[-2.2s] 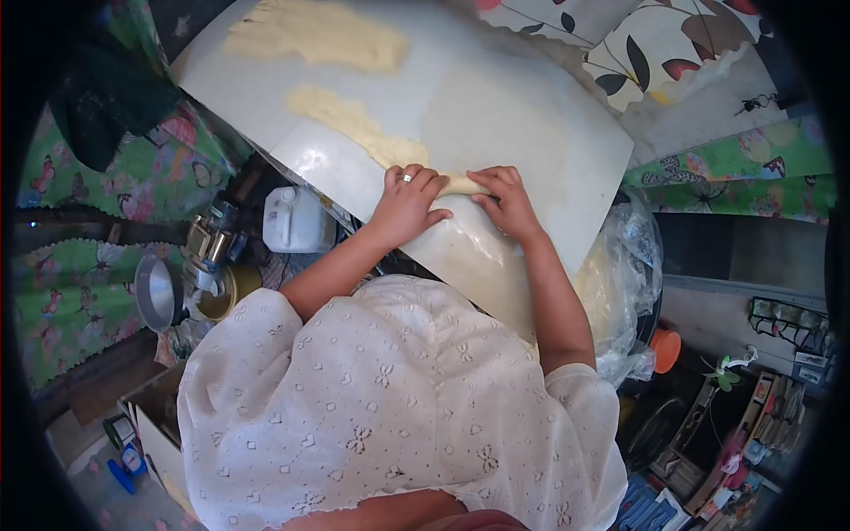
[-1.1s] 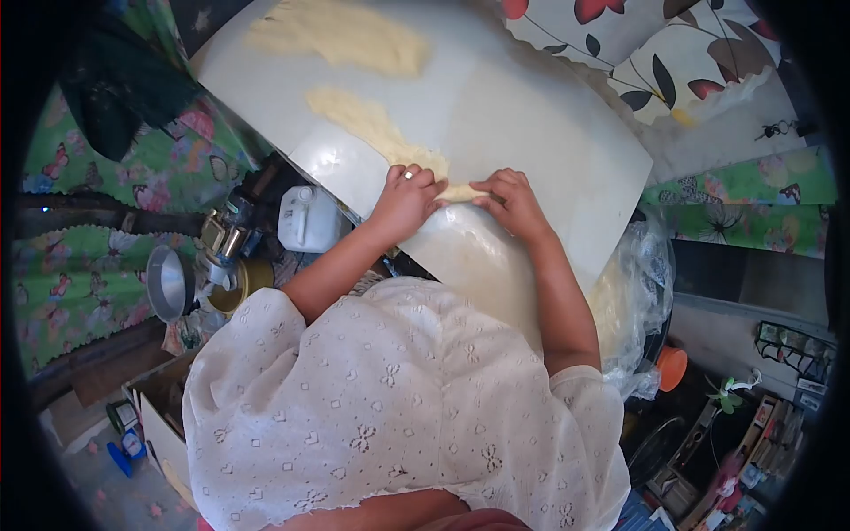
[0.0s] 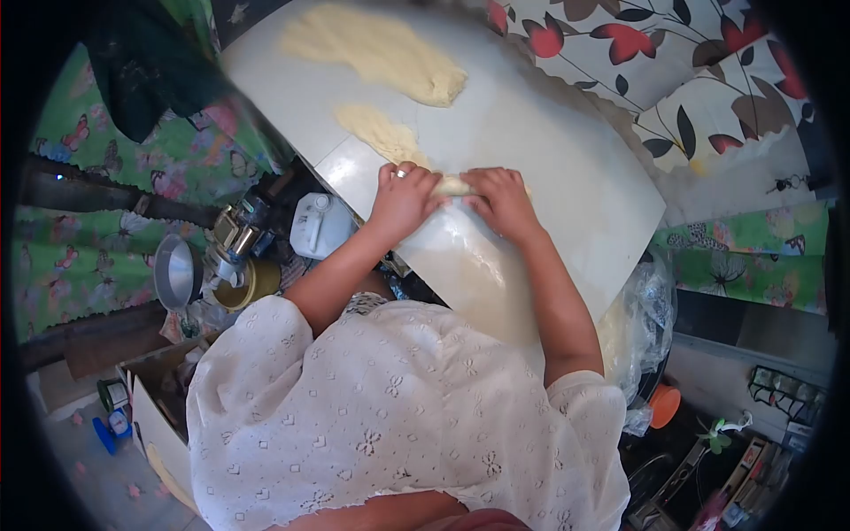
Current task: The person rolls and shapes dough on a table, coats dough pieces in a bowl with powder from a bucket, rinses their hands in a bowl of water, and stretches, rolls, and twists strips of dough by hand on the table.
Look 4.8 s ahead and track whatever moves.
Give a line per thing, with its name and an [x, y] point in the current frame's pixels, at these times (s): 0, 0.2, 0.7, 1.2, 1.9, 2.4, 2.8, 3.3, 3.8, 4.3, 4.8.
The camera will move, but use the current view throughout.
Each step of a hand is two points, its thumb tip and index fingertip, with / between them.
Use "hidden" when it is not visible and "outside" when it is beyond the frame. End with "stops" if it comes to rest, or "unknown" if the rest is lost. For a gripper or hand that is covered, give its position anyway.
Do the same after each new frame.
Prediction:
dough piece rolled into a log: [444, 182] [440, 186] [439, 183] [441, 176] [433, 163] [432, 155] [424, 166] [412, 146] [404, 141] [404, 151] [409, 136]
left hand: [440, 198]/[439, 175] [432, 202]/[429, 181] [425, 195]/[420, 172] [412, 175]/[414, 164] [406, 162]/[405, 149] [387, 151]/[398, 137] [382, 162]/[378, 151] [373, 139]/[373, 123] [362, 120]/[358, 110] [345, 133]/[338, 133] [357, 128]/[359, 110]
right hand: [465, 198]/[464, 177] [472, 207]/[468, 183] [449, 193]/[451, 161] [439, 185]/[438, 155] [421, 162]/[424, 135] [421, 145]/[425, 131] [414, 151]/[419, 136] [407, 138]/[406, 117] [402, 127]/[398, 118] [388, 140]/[397, 130] [382, 131]/[383, 111]

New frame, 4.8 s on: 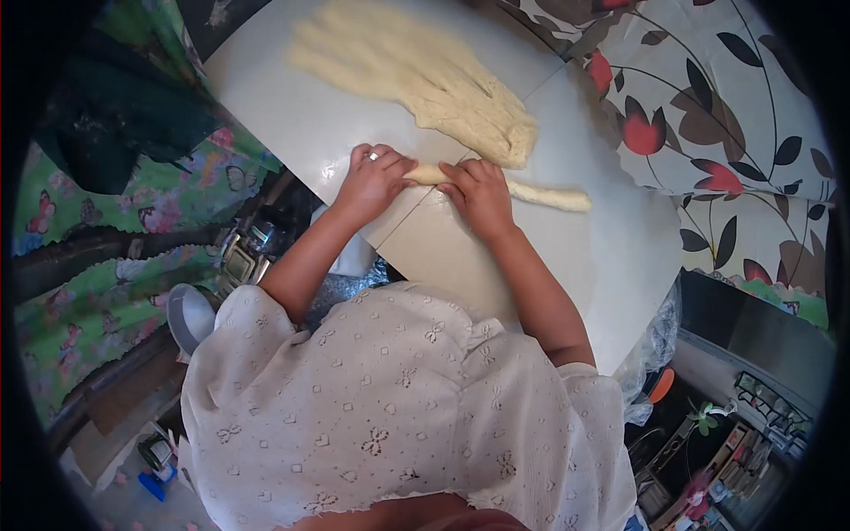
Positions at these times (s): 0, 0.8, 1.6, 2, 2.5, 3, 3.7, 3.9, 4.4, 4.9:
dough piece rolled into a log: [458, 178] [481, 152] [520, 212] [498, 260] [506, 256] [532, 315] [555, 495] hidden hidden hidden
left hand: [413, 188]/[414, 163] [472, 110]/[446, 62] [469, 226]/[476, 197] [498, 288]/[520, 249] [490, 309]/[520, 272] [506, 330]/[536, 308] [541, 483]/[554, 473] [547, 479]/[556, 471] [556, 478]/[559, 471] [575, 445]/[569, 442]
right hand: [445, 194]/[444, 169] [493, 130]/[527, 100] [593, 267]/[594, 242] [514, 310]/[543, 282] [523, 303]/[557, 277] [523, 399]/[549, 373] [555, 527]/outside [552, 518]/[556, 521] [546, 486]/[554, 481] [556, 481]/[560, 478]

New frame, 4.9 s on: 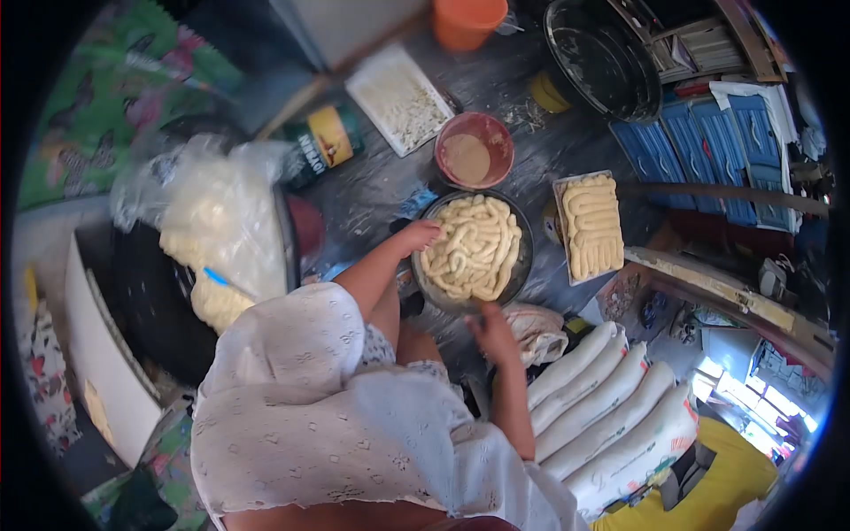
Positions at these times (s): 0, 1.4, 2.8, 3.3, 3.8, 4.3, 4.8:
red plastic bucket: [474, 151] [549, 194] [459, 203] [505, 229] [480, 239] [470, 218] [466, 220]
left hand: [443, 230]/[442, 235] [539, 238]/[542, 212] [435, 204]/[427, 193] [479, 264]/[476, 245] [452, 242]/[447, 230] [441, 214]/[436, 206] [436, 215]/[430, 208]
right hand: [467, 321]/[477, 300] [466, 188]/[458, 182] [487, 270]/[490, 271] [467, 222]/[455, 212] [450, 244]/[438, 239] [474, 279]/[470, 278] [496, 249]/[502, 252]

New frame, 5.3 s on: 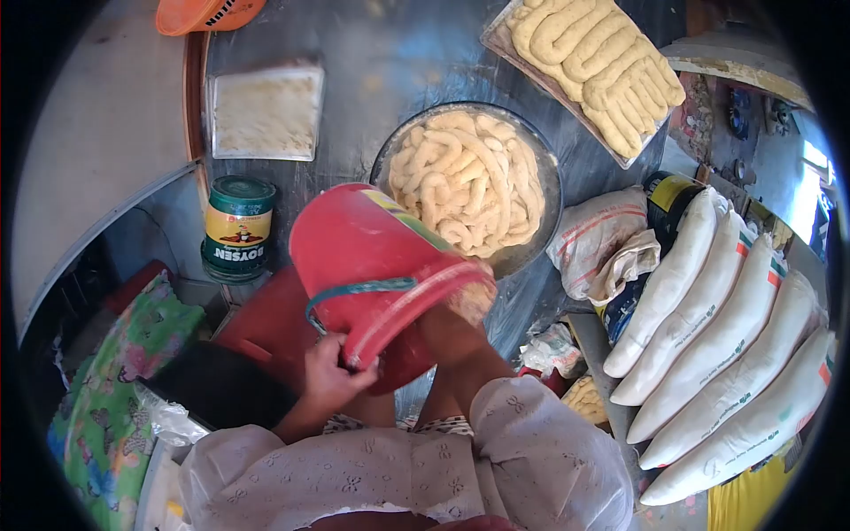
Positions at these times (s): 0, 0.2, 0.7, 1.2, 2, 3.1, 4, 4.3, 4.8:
red plastic bucket: [388, 279] [394, 298] [313, 227] [322, 131] [305, 147] [305, 147] [305, 147] [305, 147] hidden
left hand: [377, 362]/[354, 344] [369, 357]/[348, 340] [277, 279]/[270, 278] [300, 186]/[298, 185] [417, 334]/[408, 306] [302, 497]/[322, 456] [273, 524]/[259, 524] [292, 528]/[283, 529] [289, 516]/[283, 515]
right hand: [373, 280]/[373, 261] [352, 297]/[353, 281] [489, 215]/[492, 207] [495, 202]/[503, 200] [481, 388]/[402, 371] unknown

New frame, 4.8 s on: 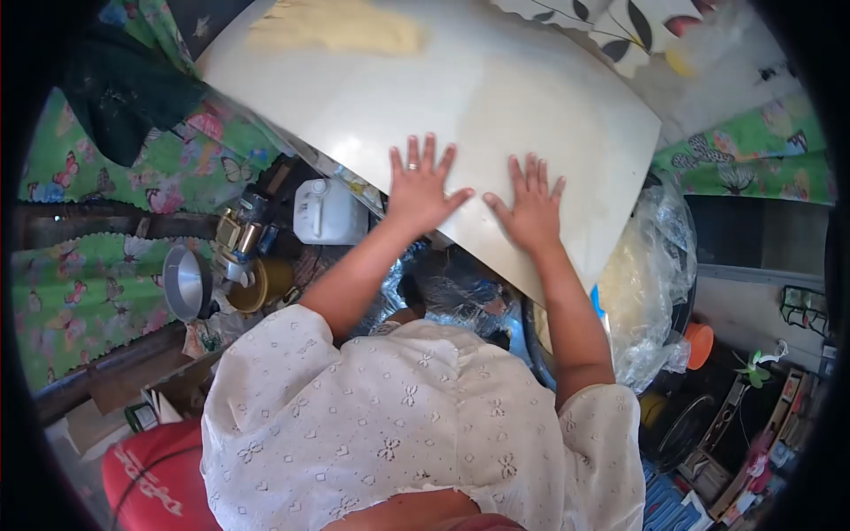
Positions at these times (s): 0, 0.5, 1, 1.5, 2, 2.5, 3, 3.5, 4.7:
long dough strip: hidden hidden hidden [346, 64] [346, 64] [300, 58] [320, 65] [304, 89] [343, 127]
left hand: [469, 191]/[448, 143] [473, 200]/[466, 149] [360, 118]/[343, 91] [289, 61]/[263, 45] [272, 37]/[256, 40] [233, 50]/[230, 44] [318, 53]/[308, 47] [309, 60]/[296, 44] [317, 69]/[320, 63]

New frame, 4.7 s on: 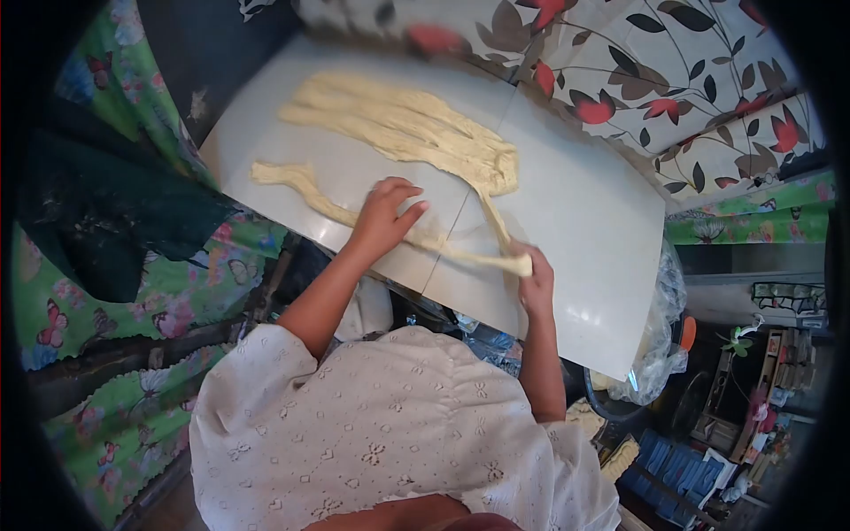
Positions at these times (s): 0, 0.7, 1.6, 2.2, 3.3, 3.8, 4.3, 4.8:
long dough strip: [398, 235] [371, 237] [371, 214] [398, 165] [519, 280] [512, 286] [511, 280] [512, 279]
left hand: [427, 210]/[419, 194] [489, 239]/[495, 249] [375, 214]/[384, 203] [409, 184]/[390, 172] [513, 295]/[526, 266] [475, 297]/[488, 264] [486, 285]/[478, 275] [582, 314]/[583, 301]
right hand: [509, 261]/[507, 243] [497, 227]/[488, 213] [442, 254]/[439, 210] [502, 217]/[506, 194] [576, 312]/[579, 299] [582, 311]/[587, 297] [592, 315]/[595, 296] [604, 339]/[620, 321]

